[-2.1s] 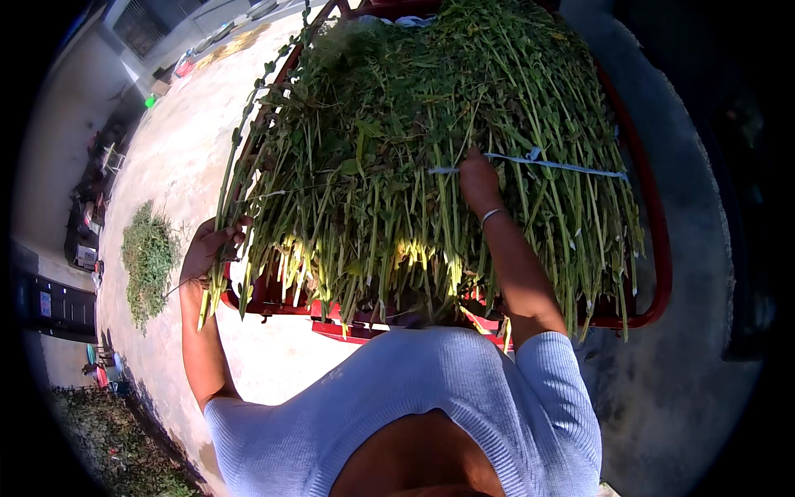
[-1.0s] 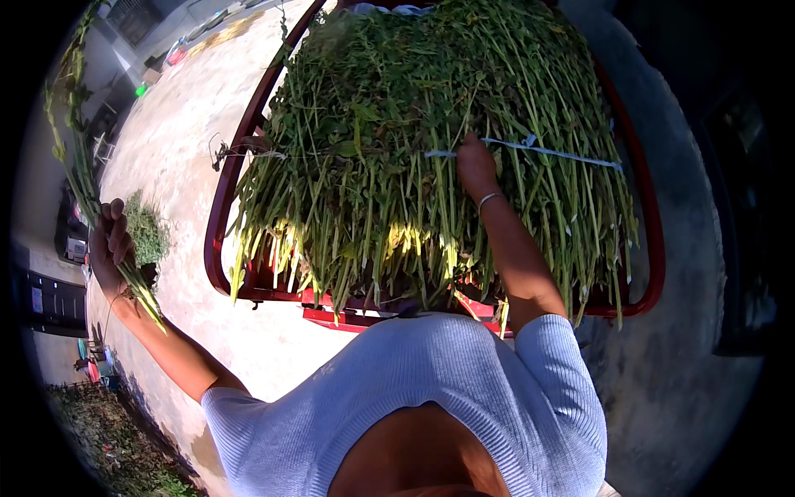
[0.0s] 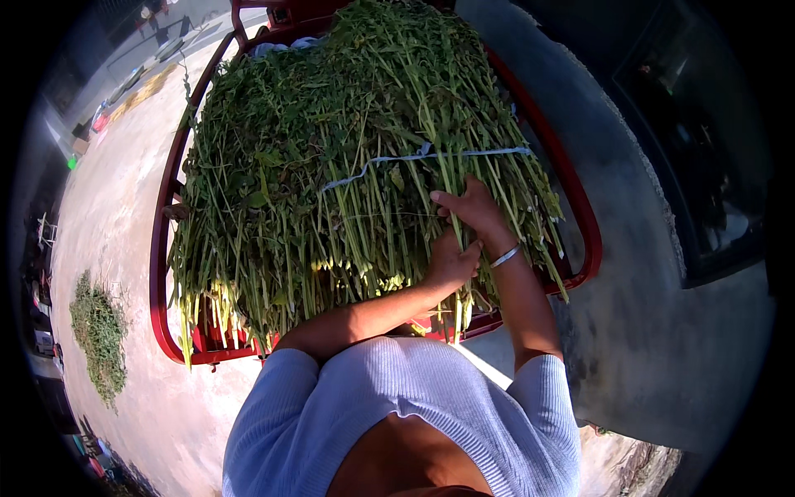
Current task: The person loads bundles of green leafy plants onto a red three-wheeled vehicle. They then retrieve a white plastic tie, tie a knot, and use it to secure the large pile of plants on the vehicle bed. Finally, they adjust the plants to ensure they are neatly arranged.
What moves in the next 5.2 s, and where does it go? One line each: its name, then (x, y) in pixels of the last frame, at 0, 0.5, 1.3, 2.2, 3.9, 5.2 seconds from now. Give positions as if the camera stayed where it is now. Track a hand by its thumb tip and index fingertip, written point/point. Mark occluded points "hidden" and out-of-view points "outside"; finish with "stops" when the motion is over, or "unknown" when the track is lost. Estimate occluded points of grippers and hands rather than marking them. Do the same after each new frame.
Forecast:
small bunch of green stalks: (441, 155) (466, 178) (477, 206) (445, 160) (445, 160) hidden
left hand: (480, 243)/(474, 239) (480, 238)/(487, 238) (487, 269)/(492, 259) (394, 241)/(399, 231) (344, 237)/(343, 236) (215, 210)/(217, 218)
right hand: (436, 190)/(449, 184) (456, 196)/(453, 177) (476, 234)/(487, 197) (465, 249)/(464, 211) (466, 235)/(461, 205) (467, 240)/(469, 209)

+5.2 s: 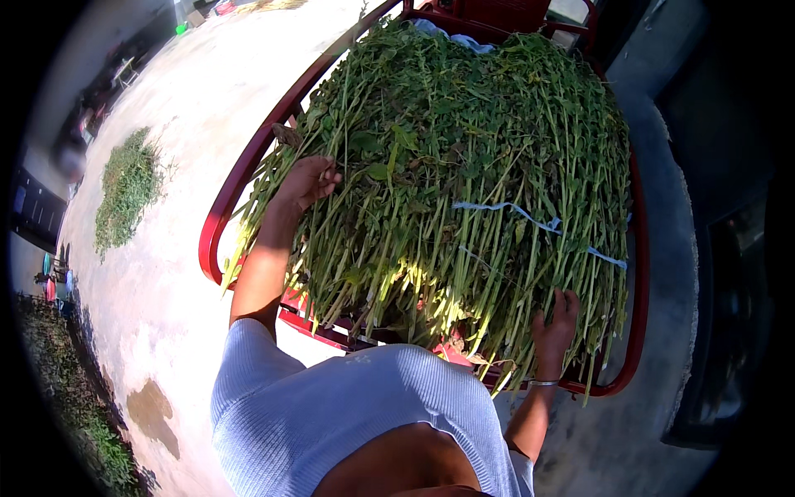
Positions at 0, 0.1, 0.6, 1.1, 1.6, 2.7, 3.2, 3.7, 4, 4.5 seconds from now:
bunch of green leafy stalks: (345, 130) (332, 147) (370, 169) (357, 170) (430, 63) (353, 144) (347, 171) (364, 175) (368, 175) (366, 186)
left hand: (331, 158)/(329, 167) (326, 190)/(322, 199) (389, 275)/(378, 274) (335, 233)/(323, 216) (331, 202)/(335, 196) (351, 210)/(343, 208) (335, 208)/(349, 211) (316, 170)/(306, 177) (325, 154)/(326, 162) (356, 263)/(356, 268)
right hand: (544, 313)/(561, 290) (543, 313)/(563, 289) (369, 238)/(367, 243) (383, 263)/(379, 289) (444, 171)/(412, 183) (350, 192)/(352, 209) (349, 234)/(352, 249) (360, 242)/(359, 253) (363, 240)/(357, 249) (360, 244)/(359, 265)

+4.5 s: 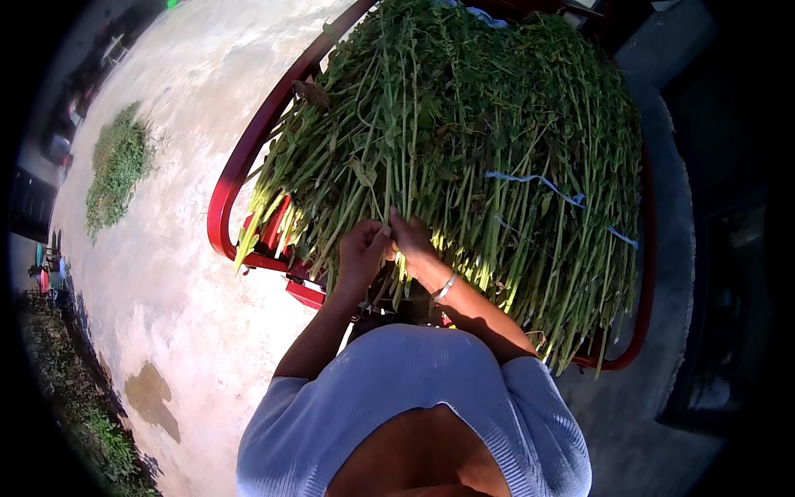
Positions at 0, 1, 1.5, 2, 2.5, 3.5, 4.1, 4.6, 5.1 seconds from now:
bunch of green leafy stalks: (400, 149) (427, 152) (430, 154) (464, 151) (474, 132) (441, 142) (469, 150) (461, 154) (451, 169)
thin stem with leaf: (366, 176) (387, 181) (441, 248) hidden hidden hidden hidden hidden hidden
left hand: (388, 229)/(387, 234) (318, 167)/(323, 176) (392, 250)/(388, 256) (380, 154)/(360, 141) (411, 207)/(414, 212) (371, 82)/(363, 75) (357, 75)/(360, 74) (317, 142)/(332, 142) (392, 226)/(402, 224)
right hand: (391, 210)/(389, 232) (418, 217)/(413, 234) (422, 216)/(420, 231) (448, 228)/(456, 248) (451, 206)/(448, 225) (430, 221)/(429, 229) (463, 216)/(464, 224) (449, 216)/(450, 226) (437, 228)/(443, 245)

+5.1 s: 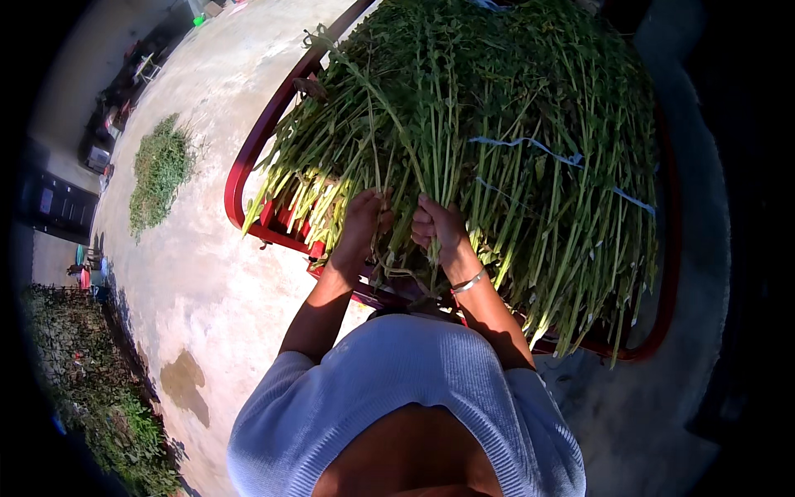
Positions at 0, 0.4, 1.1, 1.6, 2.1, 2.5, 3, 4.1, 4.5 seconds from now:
bunch of green leafy stalks: (431, 137) (412, 148) (397, 151) (415, 157) (411, 160) (411, 166) (405, 163) (415, 153) (438, 162)
left hand: (381, 194)/(391, 192) (381, 199)/(391, 195) (383, 226)/(386, 215) (395, 237)/(406, 227) (394, 249)/(396, 228) (403, 274)/(395, 230) (395, 256)/(394, 251) (424, 276)/(425, 266) (402, 138)/(440, 147)
right hand: (423, 194)/(430, 210) (399, 205)/(398, 213) (384, 215)/(389, 213) (403, 226)/(401, 227) (400, 225)/(399, 222) (396, 225)/(409, 222) (395, 226)/(395, 227) (426, 209)/(433, 215) (442, 253)/(445, 263)

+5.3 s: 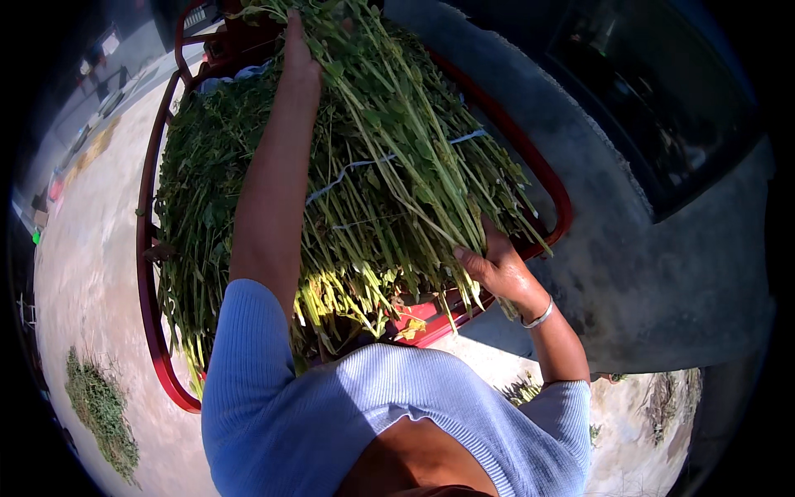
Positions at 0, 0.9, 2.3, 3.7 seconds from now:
bunch of green leafy stalks: (404, 143) (423, 168) hidden hidden
left hand: (293, 13)/(323, 7) (355, 93)/(340, 94) (203, 368)/(199, 369) (204, 339)/(207, 330)
right hand: (457, 251)/(465, 213) (444, 218)/(448, 219) (468, 243)/(480, 214) (254, 284)/(246, 280)

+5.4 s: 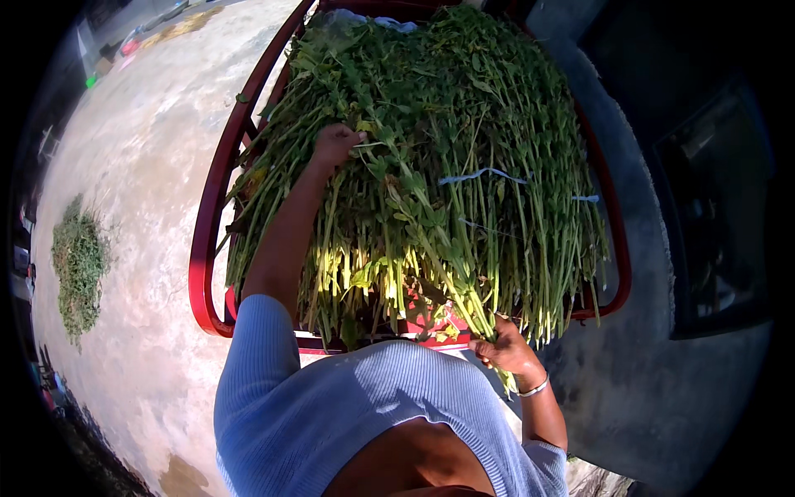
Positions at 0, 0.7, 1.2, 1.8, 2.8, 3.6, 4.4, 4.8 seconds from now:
bunch of thick podded stalks: (429, 230) (441, 216) (440, 219) (440, 227) (443, 238) (447, 228) (566, 214) (544, 213)
yellowed leaves: hidden (362, 97) (345, 108) (297, 188) (445, 297) hidden hidden hidden
left hand: (360, 134)/(353, 142) (366, 111)/(349, 115) (360, 108)/(353, 112) (314, 174)/(317, 161) (467, 321)/(471, 298) (269, 343)/(244, 299) (554, 47)/(545, 39) (544, 130)/(526, 118)
right hand: (470, 345)/(468, 328) (488, 351)/(487, 333) (485, 347)/(488, 334) (483, 344)/(486, 335) (485, 337)/(483, 331) (498, 342)/(504, 321) (561, 313)/(571, 290) (546, 266)/(553, 251)

